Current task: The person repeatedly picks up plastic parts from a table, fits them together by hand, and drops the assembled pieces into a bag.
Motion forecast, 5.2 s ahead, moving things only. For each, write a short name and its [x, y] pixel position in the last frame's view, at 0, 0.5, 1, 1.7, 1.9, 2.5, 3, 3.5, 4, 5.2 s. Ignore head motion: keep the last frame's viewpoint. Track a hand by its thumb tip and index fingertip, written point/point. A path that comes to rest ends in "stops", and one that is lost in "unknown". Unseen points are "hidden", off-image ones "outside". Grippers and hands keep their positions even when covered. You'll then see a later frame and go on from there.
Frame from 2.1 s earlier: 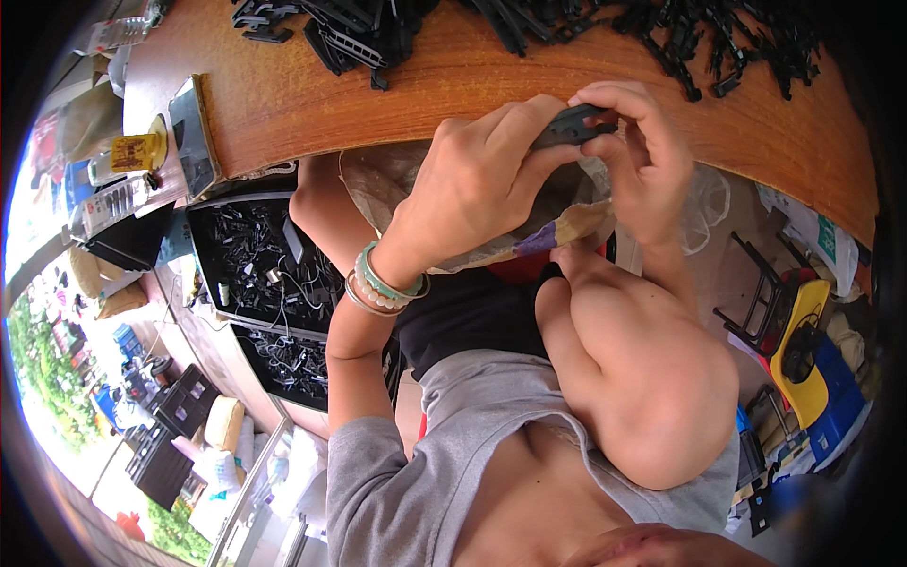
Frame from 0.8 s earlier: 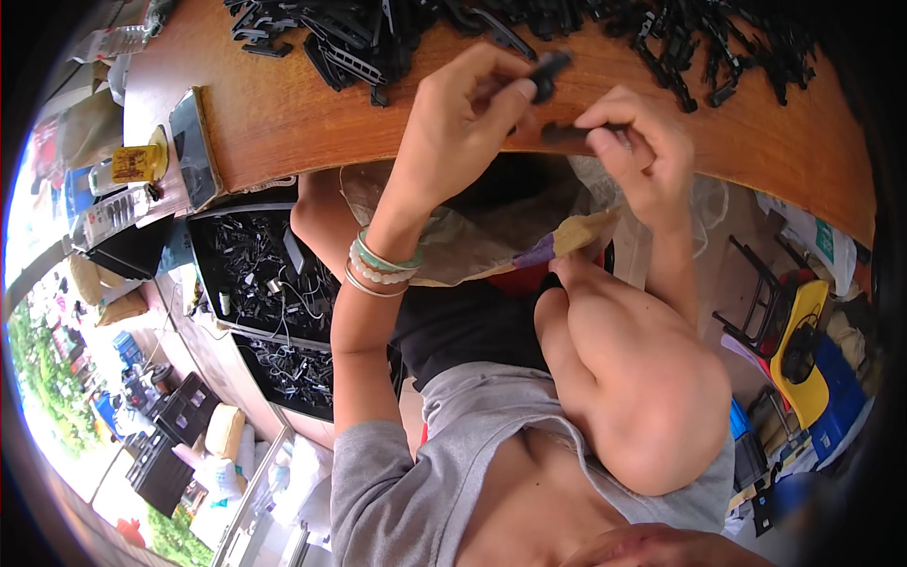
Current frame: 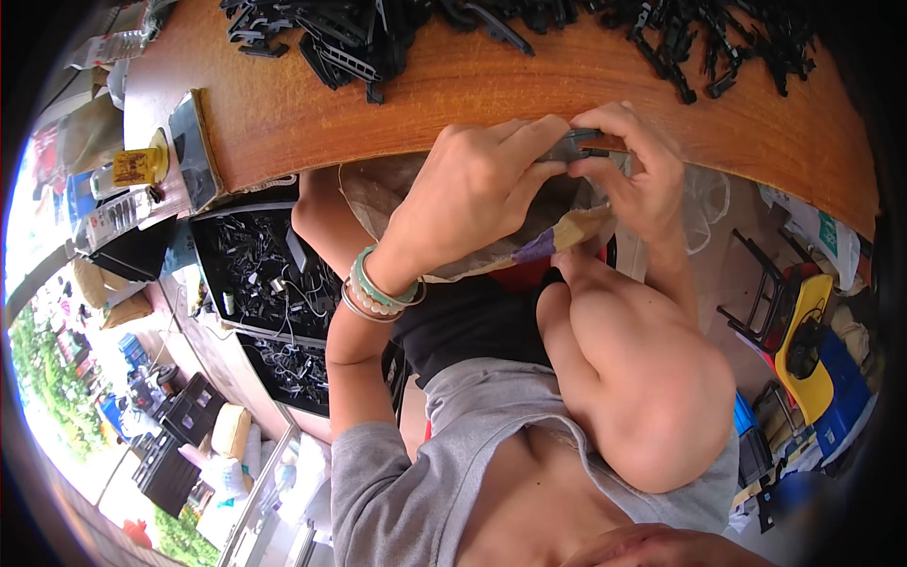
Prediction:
black plastic housing: [561, 146] [519, 173] hidden hidden hidden hidden hidden hidden hidden hidden
black plastic forked lever: [588, 150] [528, 179] hidden hidden hidden hidden hidden hidden hidden hidden
black plastic housing: [502, 30] [502, 30] [522, 39] [585, 104] [588, 124] hidden hidden hidden hidden hidden
black plastic forked lever: hidden hidden [703, 71] [603, 123] [608, 140] hidden hidden hidden hidden hidden
black plastic housing: hidden hidden hidden hidden hidden hidden [475, 33] [554, 100] [572, 121] hidden
black plastic forked lever: hidden hidden [612, 108] [612, 108] [612, 108] [612, 108] [632, 107] [580, 130] [586, 141] hidden
left hand: [548, 168]/[559, 127] [519, 184]/[518, 151] [491, 40]/[508, 24] [590, 137]/[585, 86] [572, 149]/[583, 106] [536, 183]/[532, 152] [479, 67]/[465, 56] [536, 106]/[537, 108] [562, 154]/[562, 113] [409, 8]/outside
right hand: [561, 168]/[576, 118] [581, 162]/[583, 126] [689, 86]/[699, 69] [616, 129]/[621, 103] [605, 129]/[617, 92] [617, 126]/[622, 96] [621, 106]/[626, 88] [585, 136]/[576, 111] [594, 140]/[603, 120] [607, 14]/outside

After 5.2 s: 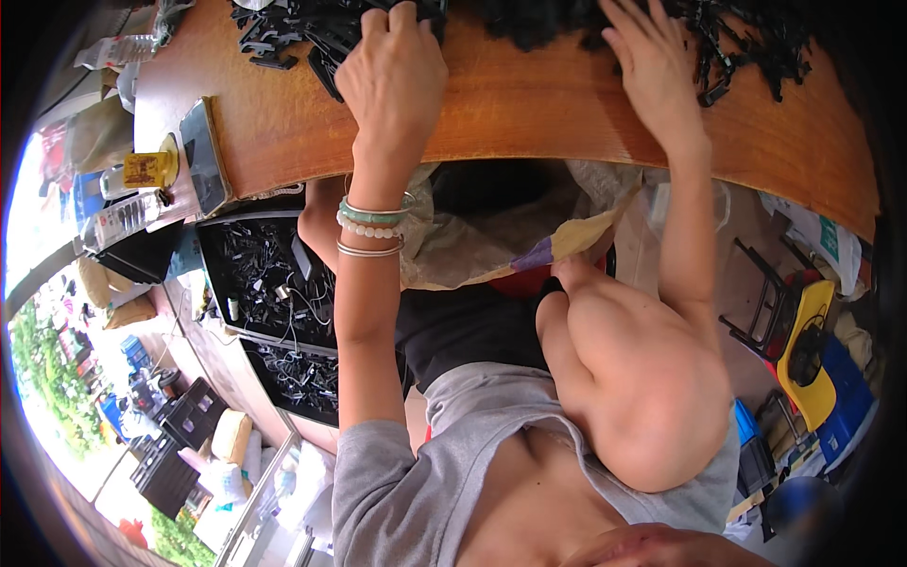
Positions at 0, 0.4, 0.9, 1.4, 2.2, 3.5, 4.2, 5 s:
black plastic housing: hidden hidden [516, 74] [570, 105] [572, 145] hidden hidden hidden
black plastic forked lever: hidden hidden hidden [581, 128] [597, 155] hidden hidden hidden
black plastic housing: hidden hidden hidden hidden hidden [548, 77] [572, 144] hidden
black plastic forked lever: hidden [587, 73] [587, 73] [587, 73] [587, 73] [569, 112] [599, 158] hidden
left hand: [415, 21]/outside [447, 56]/[451, 44] [511, 83]/[506, 70] [547, 109]/[548, 97] [569, 162]/[573, 123] [512, 64]/[531, 58] [571, 171]/[574, 127] [440, 99]/[416, 90]
right hand: [607, 26]/outside [631, 75]/[615, 50] [641, 47]/[620, 26] [586, 130]/[592, 114] [601, 149]/[593, 119] [597, 111]/[591, 94] [585, 154]/[598, 114] [613, 112]/[602, 100]

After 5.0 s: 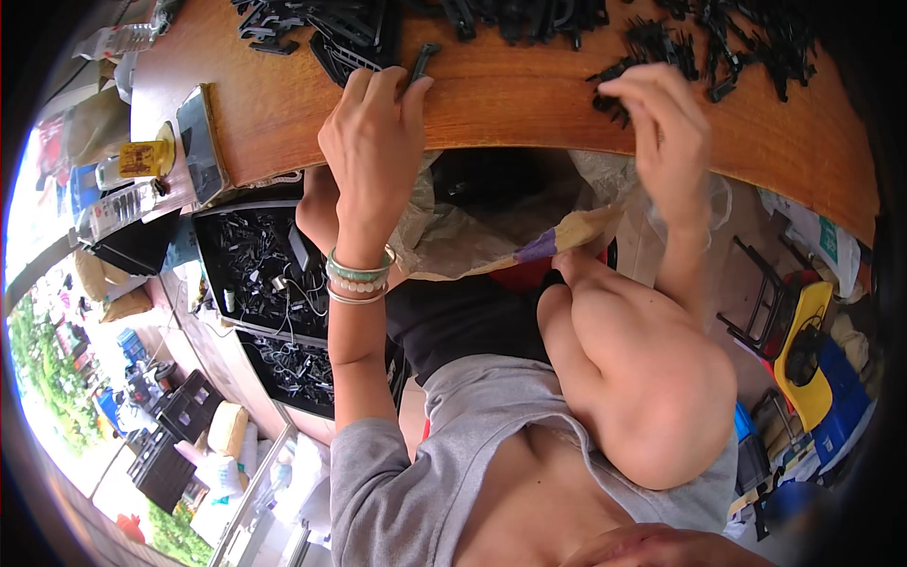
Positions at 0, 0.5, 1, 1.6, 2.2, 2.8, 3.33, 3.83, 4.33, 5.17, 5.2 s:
black plastic housing: [417, 74] [468, 73] [576, 92] [569, 139] [574, 137] [566, 144] hidden hidden hidden hidden hidden
black plastic forked lever: hidden [662, 66] [593, 120] [600, 148] [601, 143] [595, 154] hidden hidden hidden hidden hidden
black plastic housing: hidden [365, 92] [365, 92] [365, 92] [365, 92] [365, 92] [370, 83] [394, 92] [564, 120] [573, 150] [573, 151]
black plastic forked lever: hidden hidden hidden hidden hidden hidden hidden [653, 48] [596, 138] [600, 157] [601, 156]
left hand: [442, 88]/[418, 79] [470, 77]/[453, 71] [561, 117]/[561, 91] [565, 164]/[569, 117] [574, 166]/[574, 120] [557, 176]/[560, 132] [376, 101]/[353, 94] [373, 107]/[378, 100] [557, 132]/[555, 106] [555, 180]/[564, 128] [556, 181]/[565, 128]
right hand: [618, 104]/[607, 92] [621, 62]/[617, 47] [601, 122]/[594, 103] [577, 156]/[591, 108] [579, 152]/[595, 117] [575, 159]/[585, 119] [634, 104]/[628, 84] [654, 61]/[653, 42] [583, 147]/[583, 128] [578, 163]/[578, 119] [580, 162]/[581, 122]

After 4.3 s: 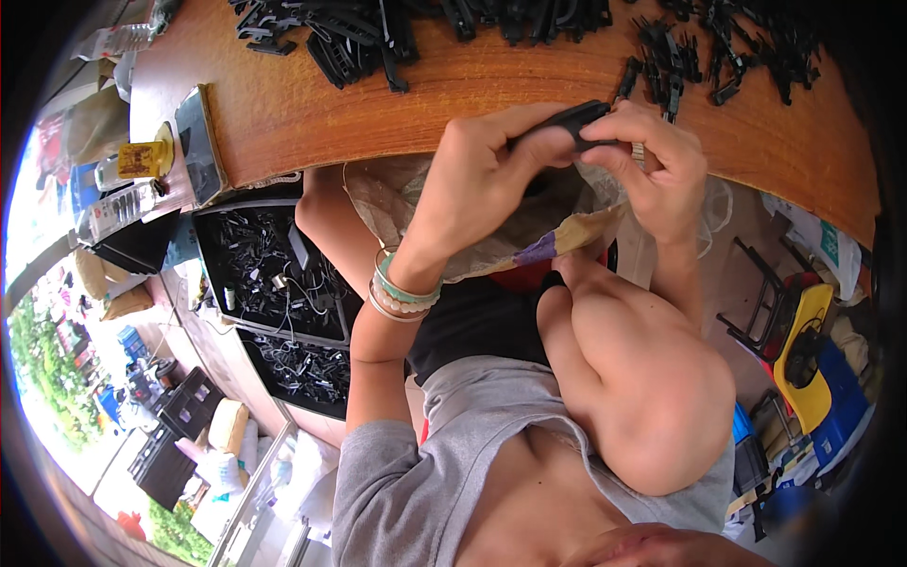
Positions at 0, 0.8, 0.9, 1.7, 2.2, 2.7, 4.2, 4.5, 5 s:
black plastic housing: [561, 123] [570, 155] [570, 155] hidden hidden hidden hidden hidden hidden
black plastic forked lever: [595, 140] [599, 160] [600, 159] hidden hidden hidden hidden hidden hidden
black plastic housing: hidden hidden hidden hidden [474, 93] [532, 124] hidden hidden hidden
black plastic forked lever: [626, 81] [626, 81] [626, 81] [625, 80] [590, 95] [552, 140] hidden hidden hidden
black plastic housing: hidden hidden hidden hidden hidden hidden hidden [467, 57] [573, 127]
black plastic forked lever: hidden hidden hidden hidden hidden hidden [655, 99] [693, 98] [595, 142]
left hand: [555, 134]/[553, 107] [553, 183]/[562, 130] [554, 184]/[563, 131] [406, 68]/[393, 75] [457, 100]/[454, 103] [542, 151]/[538, 115] [350, 42]/[346, 23] [447, 60]/[446, 43] [578, 150]/[580, 112]
right hand: [581, 150]/[582, 131] [576, 166]/[577, 122] [579, 165]/[580, 125] [623, 113]/[611, 91] [607, 104]/[596, 82] [568, 138]/[567, 121] [644, 100]/[662, 90] [684, 105]/[693, 90] [596, 146]/[601, 132]

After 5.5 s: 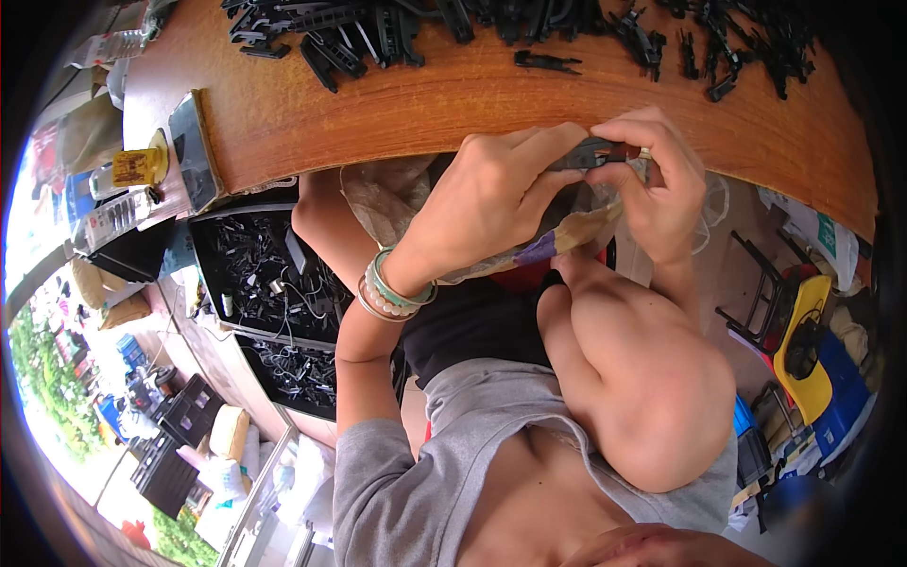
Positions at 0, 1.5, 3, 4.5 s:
black plastic forked lever: [547, 62] [580, 140] hidden hidden
black plastic housing: hidden hidden [448, 24] [574, 131]
black plastic forked lever: hidden hidden [635, 66] [600, 138]
left hand: [565, 175]/[582, 130] [551, 145]/[556, 100] [448, 41]/[429, 30] [561, 155]/[572, 111]
right hand: [589, 160]/[598, 125] [592, 121]/[599, 90] [623, 55]/[620, 42] [592, 139]/[595, 99]

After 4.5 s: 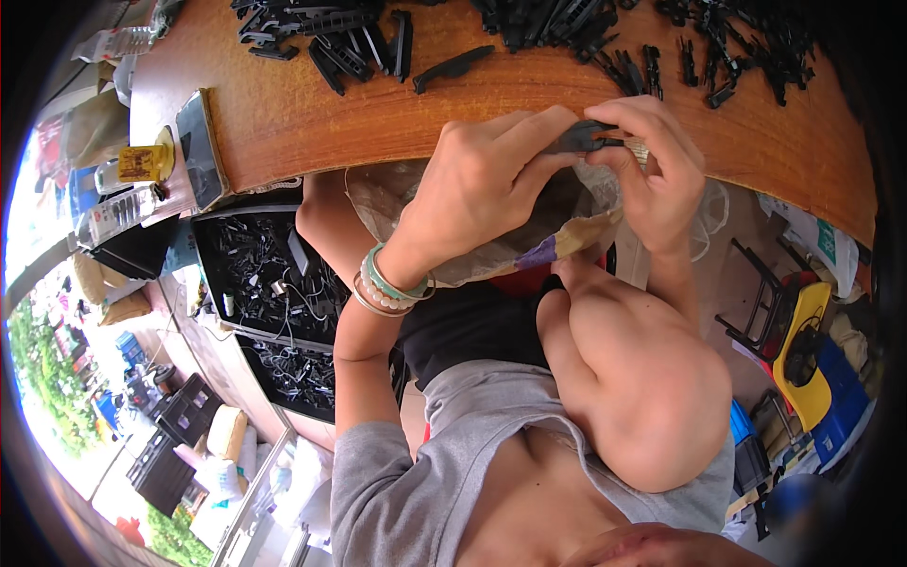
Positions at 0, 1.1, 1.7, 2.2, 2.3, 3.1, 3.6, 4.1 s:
black plastic housing: [452, 67] [549, 102] [567, 119] [573, 138] [572, 140] hidden hidden hidden
black plastic forked lever: hidden [605, 119] [594, 138] [598, 143] [597, 142] hidden hidden hidden
black plastic housing: hidden hidden hidden hidden hidden hidden [541, 38] [561, 84]
black plastic forked lever: hidden hidden [621, 78] [621, 78] [621, 78] [623, 78] [622, 87] [611, 101]
left hand: [560, 159]/[571, 117] [534, 106]/[529, 104] [566, 156]/[560, 106] [556, 159]/[569, 115] [561, 157]/[572, 117] [585, 20]/[560, 11] [532, 59]/[529, 25] [542, 85]/[555, 76]
right hand: [591, 144]/[593, 105] [612, 110]/[604, 79] [582, 140]/[592, 118] [584, 140]/[586, 107] [588, 137]/[589, 109] [617, 82]/[624, 71] [610, 95]/[607, 76] [597, 109]/[613, 74]

